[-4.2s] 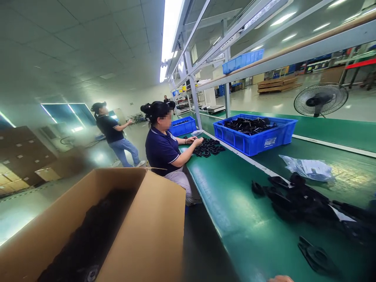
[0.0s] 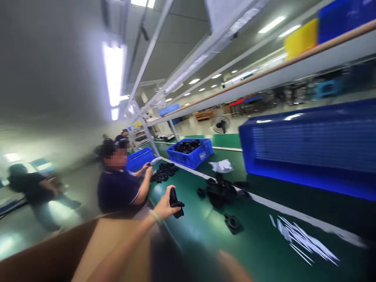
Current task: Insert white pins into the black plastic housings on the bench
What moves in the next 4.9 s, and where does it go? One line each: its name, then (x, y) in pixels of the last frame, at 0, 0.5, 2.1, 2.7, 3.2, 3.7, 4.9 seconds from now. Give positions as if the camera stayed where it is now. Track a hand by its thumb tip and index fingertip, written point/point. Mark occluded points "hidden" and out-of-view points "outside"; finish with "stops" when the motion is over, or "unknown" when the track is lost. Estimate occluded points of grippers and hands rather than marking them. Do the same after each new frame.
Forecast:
second handful of black plastic housings: (176, 203) (210, 199) hidden hidden hidden hidden hidden
black plastic housing: hidden hidden hidden hidden (271, 267) (270, 270) (253, 275)
left hand: (179, 208)/(176, 189) (211, 207)/(208, 190) unknown

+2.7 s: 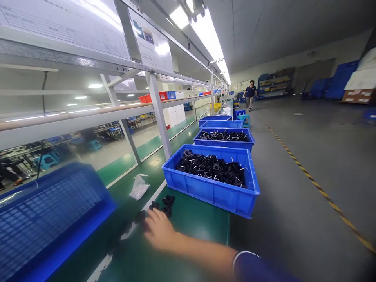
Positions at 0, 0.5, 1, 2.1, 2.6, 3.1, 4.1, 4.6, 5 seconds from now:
right hand: (144, 241)/(144, 224) (149, 253)/(148, 242) outside outside unknown

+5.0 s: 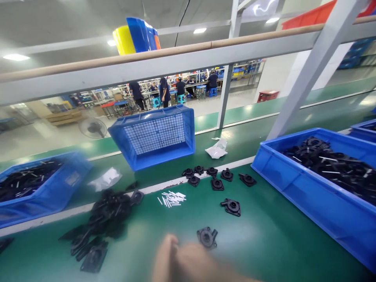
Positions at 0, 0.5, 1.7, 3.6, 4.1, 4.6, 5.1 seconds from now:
black plastic housing: (163, 248) (157, 244) (165, 265) hidden hidden hidden hidden
black plastic housing: (207, 237) (207, 237) (207, 237) (207, 237) (203, 232) (200, 228) (192, 232)
white pin: (162, 244) (155, 238) hidden hidden hidden hidden hidden
left hand: (173, 236)/(177, 246) (151, 226)/(161, 226) (143, 225)/(156, 229) (199, 250)/(194, 231) unknown
right hand: (179, 259)/(173, 265) (181, 249)/(177, 248) (168, 251)/(176, 260) (218, 196)/(214, 184) (175, 203)/(172, 195) (177, 201)/(178, 200) (179, 198)/(180, 200)

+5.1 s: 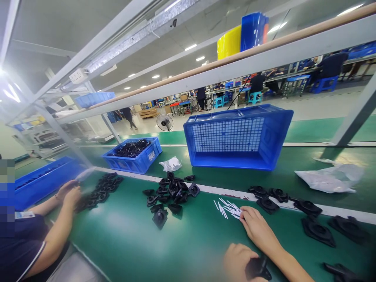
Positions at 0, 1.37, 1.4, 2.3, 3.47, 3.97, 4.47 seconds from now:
black plastic housing: (257, 269) (213, 225) (212, 223) (221, 230) (225, 231) (226, 234) (226, 236)
white pin: hidden (235, 215) (234, 213) (228, 229) hidden (232, 234) (231, 237)
left hand: outside/(262, 259) (207, 215)/(218, 219) (207, 215)/(217, 218) (216, 219)/(225, 223) (215, 220)/(220, 223) (215, 221)/(227, 223) (216, 219)/(232, 230)
right hand: (242, 217)/(242, 219) (239, 220)/(233, 217) (239, 220)/(233, 218) (233, 226)/(228, 228) unknown

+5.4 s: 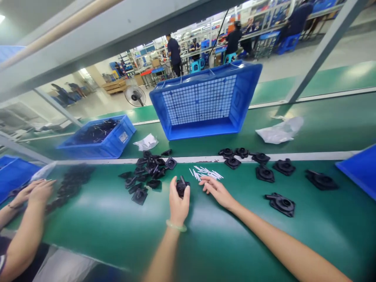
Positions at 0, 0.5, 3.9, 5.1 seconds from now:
black plastic housing: (182, 187) (193, 191) hidden hidden
black plastic housing: (281, 204) (281, 204) (281, 204) (250, 222)
left hand: (187, 188)/(179, 179) (198, 193)/(190, 182) (192, 200)/(191, 193) (203, 206)/(204, 206)
right hand: (205, 184)/(200, 179) (206, 182)/(202, 180) (241, 185)/(237, 180) (246, 223)/(245, 209)

